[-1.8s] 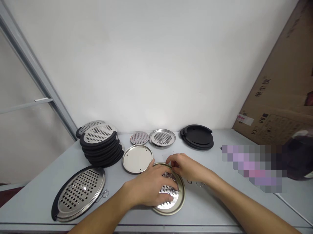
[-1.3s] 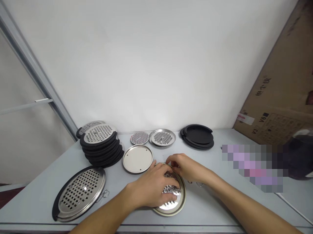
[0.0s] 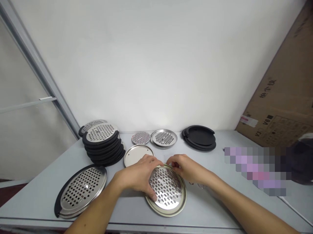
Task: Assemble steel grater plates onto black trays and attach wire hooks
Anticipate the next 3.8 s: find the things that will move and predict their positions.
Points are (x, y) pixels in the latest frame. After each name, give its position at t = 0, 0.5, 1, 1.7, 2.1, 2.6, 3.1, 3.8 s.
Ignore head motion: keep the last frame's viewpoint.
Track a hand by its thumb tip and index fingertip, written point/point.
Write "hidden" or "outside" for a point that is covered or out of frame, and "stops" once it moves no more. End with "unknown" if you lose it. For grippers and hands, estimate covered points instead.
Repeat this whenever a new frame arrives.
perforated steel grater lid: (165, 137) (165, 137) (165, 137) (164, 138) (163, 136) (162, 145) (172, 157) (170, 180)
left hand: (156, 202)/(165, 169) (159, 202)/(166, 171) (159, 203)/(166, 171) (162, 205)/(168, 171) (166, 195)/(166, 164) (154, 155)/(149, 151) (153, 152)/(151, 152) (155, 168)/(156, 160)
right hand: (175, 168)/(168, 169) (175, 167)/(168, 168) (170, 147)/(166, 143) (171, 146)/(168, 148) (171, 144)/(168, 146) (177, 150)/(175, 151) (187, 146)/(186, 148) (179, 160)/(176, 160)

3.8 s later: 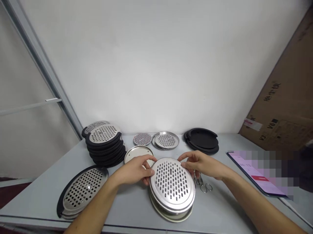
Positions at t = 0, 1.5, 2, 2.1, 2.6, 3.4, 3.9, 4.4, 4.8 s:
perforated steel grater lid: (172, 183) (170, 191) (172, 193) (171, 193) (171, 193) (169, 191) stops
left hand: (157, 171)/(158, 162) (161, 187)/(161, 163) (167, 210)/(173, 175) (167, 209)/(173, 174) (167, 209)/(172, 173) (171, 193)/(172, 172) (167, 181)/(170, 171) stops
right hand: (181, 163)/(178, 163) (183, 189)/(173, 164) (193, 211)/(169, 170) (193, 211)/(169, 170) (192, 210)/(168, 171) (180, 176)/(175, 160) (187, 153)/(186, 154) (190, 152)/(190, 144) (187, 156)/(186, 150)

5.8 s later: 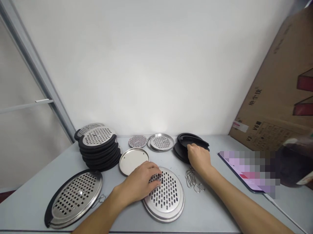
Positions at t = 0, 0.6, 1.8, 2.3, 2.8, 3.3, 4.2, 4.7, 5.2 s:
perforated steel grater lid: (164, 193) (163, 192) (163, 193) (162, 193) (164, 192) (182, 184) (183, 185) (178, 189) (176, 192)
black plastic tray: (194, 144) (193, 140) (154, 152) (153, 153) (153, 152) (150, 151) (158, 192) (154, 194) (154, 195)
left hand: (161, 183)/(165, 174) (161, 183)/(165, 173) (141, 149)/(139, 142) (141, 149)/(138, 142) (141, 150)/(137, 141) (138, 148)/(135, 140) (151, 186)/(147, 168) (150, 223)/(144, 168) unknown
right hand: (192, 150)/(190, 152) (189, 146)/(187, 150) (174, 162)/(173, 162) (168, 179)/(170, 168) (168, 174)/(174, 177) (179, 161)/(183, 165) (186, 162)/(189, 170) (195, 204)/(180, 168) (197, 221)/(179, 175)

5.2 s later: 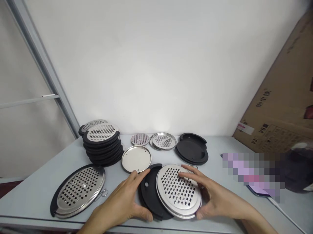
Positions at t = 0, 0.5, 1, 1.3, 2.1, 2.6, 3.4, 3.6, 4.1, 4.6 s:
perforated steel grater lid: (179, 190) (175, 191) (171, 190) (171, 190) (165, 191) (165, 191) (165, 192) (165, 193) stops
small wire hook: hidden hidden hidden hidden hidden hidden hidden (191, 174) (187, 177) (183, 176)
right hand: (199, 220)/(181, 174) (195, 218)/(180, 175) (190, 218)/(177, 176) (191, 212)/(178, 173) (181, 216)/(173, 171) (180, 215)/(172, 171) (196, 166)/(192, 169) (195, 170)/(190, 172) (193, 183)/(187, 183) (190, 184)/(187, 185)

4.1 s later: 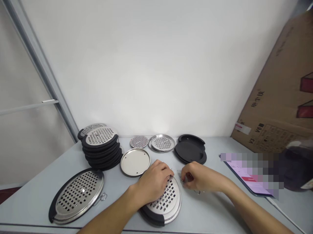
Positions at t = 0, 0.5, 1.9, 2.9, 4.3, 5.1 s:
small wire hook: (185, 178) (182, 178) (163, 170) (160, 165) (159, 166) (160, 163)
left hand: (169, 176)/(176, 177) (170, 176)/(177, 177) (163, 167)/(162, 169) (161, 163)/(160, 169) (158, 163)/(158, 172) (162, 169)/(161, 174)
right hand: (191, 184)/(186, 185) (188, 185)/(185, 186) (163, 166)/(164, 168) (162, 162)/(162, 163) (164, 173)/(160, 174) (165, 166)/(163, 170)

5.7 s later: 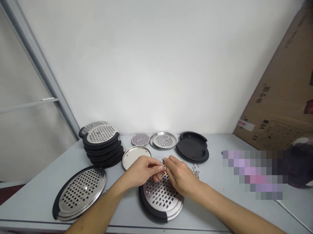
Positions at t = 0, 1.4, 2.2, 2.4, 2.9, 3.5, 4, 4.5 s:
small wire hook: (162, 162) (163, 163) (163, 162) (163, 161) (165, 178) (165, 172) stops
left hand: (166, 167)/(166, 174) (163, 162)/(164, 165) (162, 161)/(164, 162) (163, 162)/(165, 162) (160, 159)/(163, 164) (164, 168)/(163, 164) (164, 167)/(162, 160) (161, 163)/(159, 158)
right hand: (166, 166)/(164, 169) (164, 164)/(168, 174) (163, 166)/(161, 170) (164, 165)/(161, 169) (165, 176)/(167, 180) (166, 173)/(171, 178) (166, 175)/(170, 179) (165, 173)/(167, 176)

